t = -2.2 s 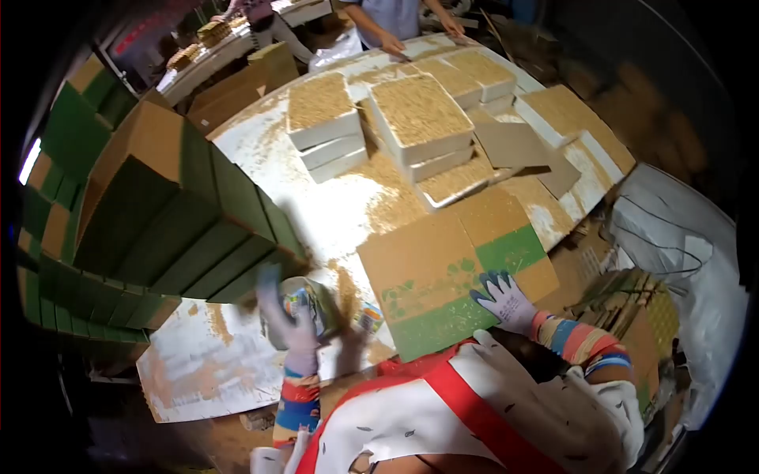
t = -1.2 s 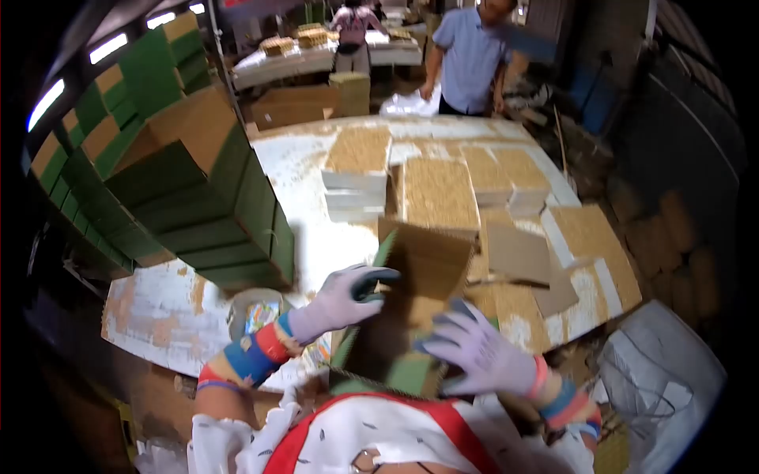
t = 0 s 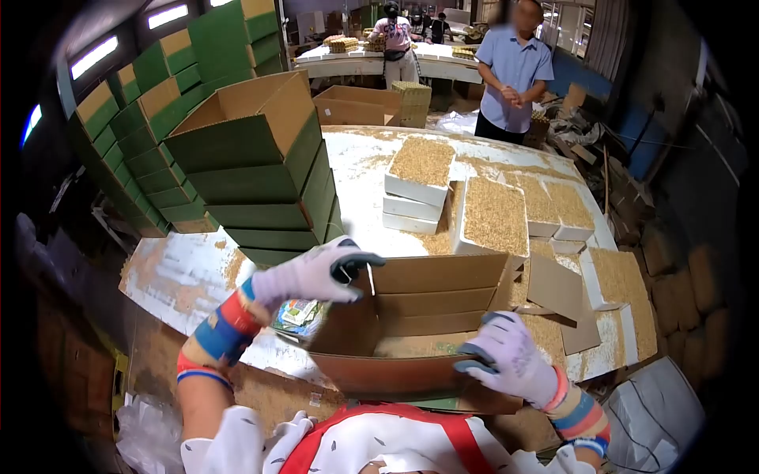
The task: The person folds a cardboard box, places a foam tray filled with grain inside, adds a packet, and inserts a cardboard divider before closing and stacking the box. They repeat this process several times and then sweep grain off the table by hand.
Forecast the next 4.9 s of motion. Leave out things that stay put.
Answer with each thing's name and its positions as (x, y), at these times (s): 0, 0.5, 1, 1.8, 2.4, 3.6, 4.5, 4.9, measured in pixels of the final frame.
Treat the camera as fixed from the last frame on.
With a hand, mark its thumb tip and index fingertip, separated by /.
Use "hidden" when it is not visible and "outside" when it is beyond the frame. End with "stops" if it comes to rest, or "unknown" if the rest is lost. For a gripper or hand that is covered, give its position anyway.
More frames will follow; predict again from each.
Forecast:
green and brown cardboard box: (415, 329) (437, 339) (435, 346) (432, 325) (443, 332) (409, 369) (433, 354) (452, 347)
white foam tray of grain: (493, 218) (493, 218) (493, 218) (493, 218) (496, 225) (477, 326) (454, 349) (452, 354)
left hand: (358, 298)/(379, 264) (421, 371)/(435, 360) (397, 347)/(361, 283) (373, 309)/(379, 291) (392, 302)/(385, 278) (402, 291)/(410, 288) (417, 291)/(415, 284) (301, 301)/(290, 287)
right hand: (467, 371)/(470, 350) (472, 413)/(455, 378) (470, 352)/(475, 314) (489, 384)/(499, 334) (524, 223)/(519, 223) (500, 304)/(486, 286) (459, 331)/(454, 308) (469, 353)/(468, 344)

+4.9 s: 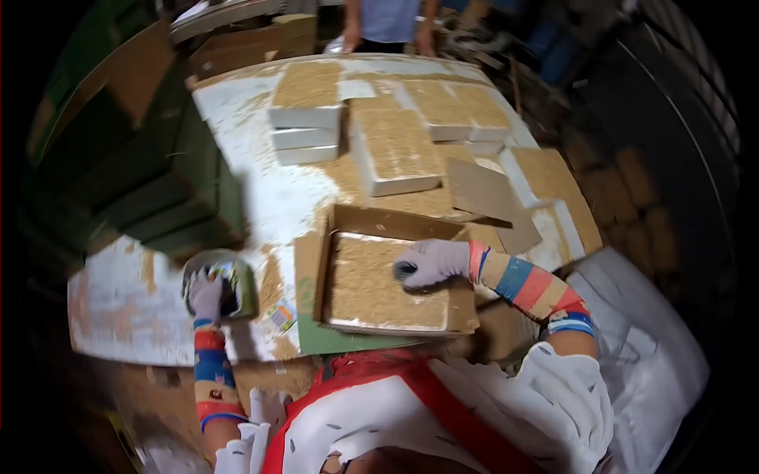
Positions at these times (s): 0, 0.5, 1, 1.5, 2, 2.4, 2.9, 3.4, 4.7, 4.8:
green and brown cardboard box: (394, 273) (394, 273) (394, 273) (392, 280) (371, 89) (91, 75) (87, 72) stops
green and brown cardboard box: (344, 335) (344, 335) (344, 335) (344, 335) (344, 335) (344, 335) (353, 301) (357, 312) (405, 291) (396, 280)
cardboard divider sheet: (480, 190) (470, 196) (405, 260) (409, 286) hidden hidden hidden hidden hidden hidden
left hand: (218, 276)/(203, 266) (219, 288)/(207, 287) (305, 251)/(301, 234) (355, 286)/(341, 263) (137, 154)/(161, 109) (51, 161)/(59, 146) (118, 242)/(98, 219) (310, 351)/(330, 311) (340, 345)/(382, 337) (334, 357)/(378, 355)
right hand: (407, 284)/(402, 274) (480, 226)/(478, 200) (419, 303)/(392, 283) (463, 291)/(450, 281) (491, 167)/(466, 153) (167, 5)/(164, 26) (367, 354)/(360, 290) (381, 344)/(379, 327) (485, 178)/(475, 160) (459, 188)/(446, 184)

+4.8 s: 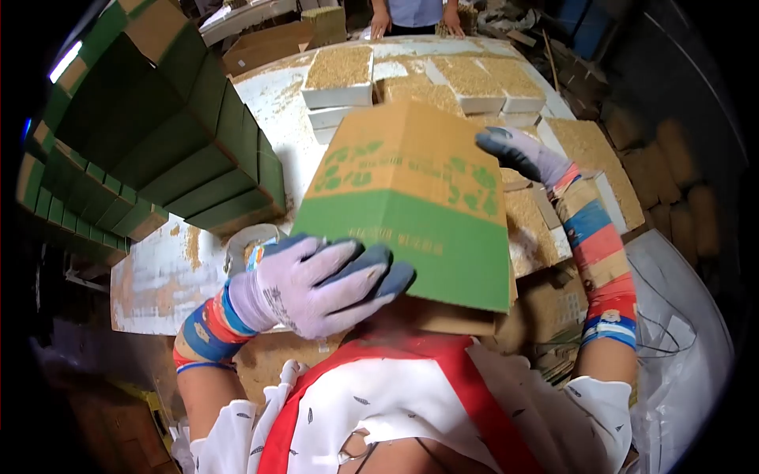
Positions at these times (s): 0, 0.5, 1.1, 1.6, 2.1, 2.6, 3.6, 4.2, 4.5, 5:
green and brown cardboard box: (409, 211) (399, 208) (417, 217) (411, 231) (429, 211) (422, 208) (405, 282) (429, 218) stops
white foam tray of grain: (421, 95) (421, 95) (421, 95) (421, 95) (421, 95) (428, 118) (419, 223) (425, 230) stops
cardboard divider sheet: (546, 207) (546, 207) (546, 207) (546, 207) (546, 207) (546, 207) (546, 207) (546, 207) (546, 207) (553, 189)
small colorful packet: (318, 286) (318, 286) (318, 286) (318, 286) (318, 286) (318, 286) (318, 286) (323, 281) (314, 290) (293, 223)
left hand: (349, 289)/(390, 285) (324, 205)/(337, 179) (381, 237)/(340, 178) (338, 229)/(320, 221) (369, 211)/(355, 175) (369, 212)/(348, 187) (357, 202)/(356, 192) (321, 290)/(308, 278) (305, 294)/(304, 289) (300, 235)/(297, 223)
right hand: (480, 140)/(471, 141) (475, 267)/(471, 248) (470, 201)/(470, 165) (492, 218)/(480, 198) (498, 149)/(498, 143) (451, 116)/(453, 113) (449, 185)/(432, 173) (474, 253)/(472, 245) (511, 163)/(507, 148) (570, 200)/(572, 198)

